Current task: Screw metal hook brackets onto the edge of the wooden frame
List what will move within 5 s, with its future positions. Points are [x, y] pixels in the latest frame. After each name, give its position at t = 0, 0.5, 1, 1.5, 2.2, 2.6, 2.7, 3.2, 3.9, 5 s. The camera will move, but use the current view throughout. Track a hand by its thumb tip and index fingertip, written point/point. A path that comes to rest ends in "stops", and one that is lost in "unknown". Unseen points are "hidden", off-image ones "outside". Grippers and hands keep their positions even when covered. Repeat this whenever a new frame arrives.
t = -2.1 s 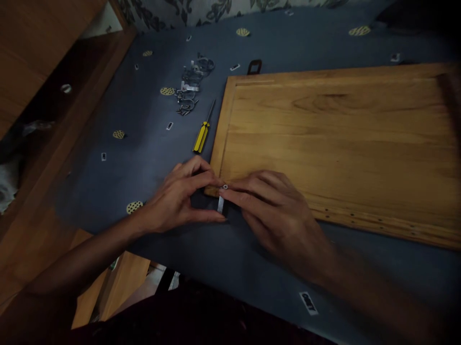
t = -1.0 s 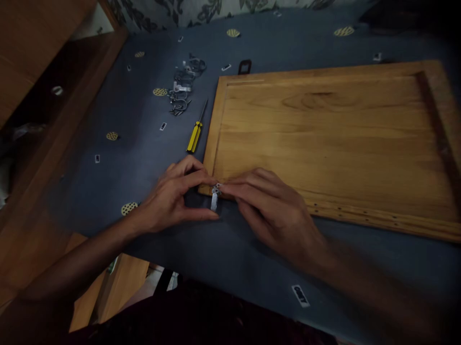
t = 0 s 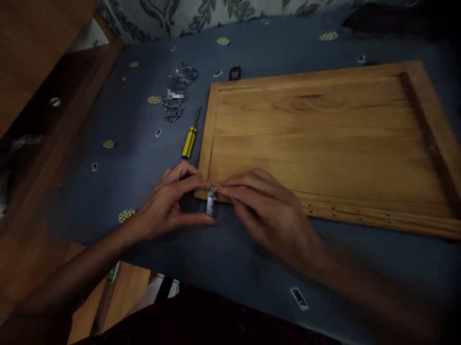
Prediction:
left hand: [218, 222]/[215, 188] [217, 220]/[216, 189] [218, 220]/[216, 190] [219, 222]/[216, 190] [219, 221]/[215, 190] [219, 222]/[216, 190] [219, 222]/[216, 189] [218, 220]/[216, 190] [211, 212]/[211, 189] [218, 214]/[214, 190]
right hand: [233, 194]/[213, 196] [228, 200]/[207, 200] [228, 200]/[205, 199] [231, 197]/[208, 198] [227, 204]/[205, 201] [229, 201]/[205, 199] [230, 200]/[206, 199] [225, 200]/[208, 199] [292, 172]/[274, 168] unknown

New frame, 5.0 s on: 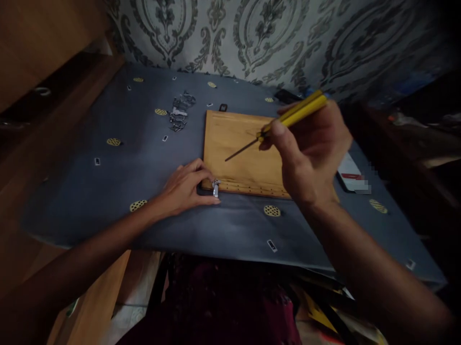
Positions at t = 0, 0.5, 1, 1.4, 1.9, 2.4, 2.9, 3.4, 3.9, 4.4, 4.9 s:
yellow and black screwdriver: [285, 121] [266, 151] [264, 152] [255, 155] [246, 147] [274, 146] [265, 154] [263, 153] [270, 153] stops
right hand: [264, 121]/[278, 121] [254, 153]/[260, 149] [250, 158]/[258, 148] [232, 167]/[250, 158] [227, 160]/[235, 156] [237, 156]/[255, 157] [234, 162]/[249, 161] [233, 166]/[248, 162] [238, 161]/[252, 161] [237, 162]/[250, 160] [237, 165]/[252, 160]

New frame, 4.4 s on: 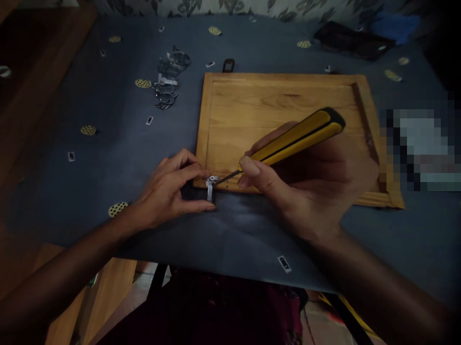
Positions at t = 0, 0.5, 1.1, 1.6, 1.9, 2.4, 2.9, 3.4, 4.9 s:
yellow and black screwdriver: [285, 145] [289, 144] [272, 141] [231, 122] [235, 122] [239, 119] [261, 119] [261, 122] [255, 125]
right hand: [224, 164]/[251, 157] [224, 169]/[254, 157] [209, 163]/[244, 157] [199, 149]/[225, 154] [206, 149]/[225, 145] [212, 153]/[232, 150] [218, 139]/[245, 139] [213, 144]/[248, 147] [216, 157]/[244, 136]

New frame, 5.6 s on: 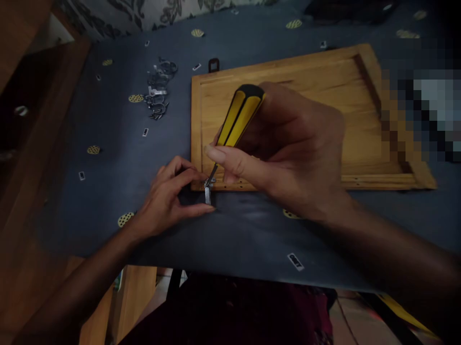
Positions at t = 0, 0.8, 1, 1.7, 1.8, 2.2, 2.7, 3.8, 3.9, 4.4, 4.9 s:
yellow and black screwdriver: [233, 127] [229, 133] [228, 132] [236, 138] [238, 136] [245, 138] [239, 137] [244, 131] [237, 131] [274, 108] [242, 133]
right hand: [188, 161]/[234, 153] [191, 163]/[223, 152] [195, 160]/[222, 162] [193, 167]/[229, 165] [190, 173]/[227, 156] [199, 163]/[223, 162] [195, 173]/[231, 165] [199, 156]/[226, 149] [200, 160]/[226, 159] [214, 122]/[254, 150] [198, 147]/[243, 159]

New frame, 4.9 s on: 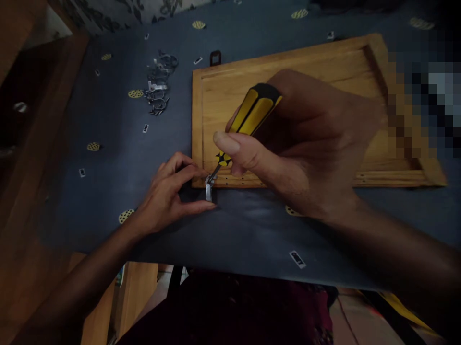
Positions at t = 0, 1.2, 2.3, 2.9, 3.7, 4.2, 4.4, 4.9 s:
yellow and black screwdriver: [245, 125] [234, 136] [248, 128] [246, 129] [245, 136] [230, 145] [231, 147] [243, 125]
right hand: [199, 140]/[246, 153] [202, 162]/[228, 160] [196, 157]/[230, 144] [194, 146]/[248, 154] [187, 168]/[239, 159] [188, 180]/[224, 169] [187, 171]/[237, 170] [196, 153]/[243, 154]

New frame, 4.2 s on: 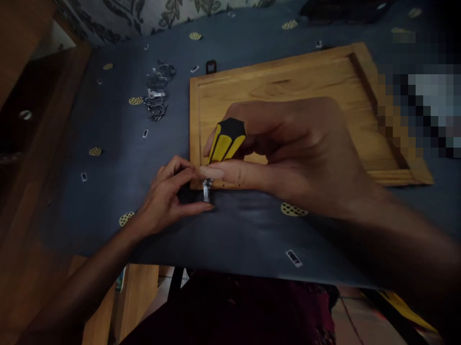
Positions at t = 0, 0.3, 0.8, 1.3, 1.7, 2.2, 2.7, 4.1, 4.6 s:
yellow and black screwdriver: [223, 149] [224, 151] [235, 131] [235, 131] [235, 131] [229, 134] [222, 150] [224, 136] [278, 104]
right hand: [185, 181]/[220, 171] [184, 173]/[231, 172] [193, 157]/[237, 157] unknown

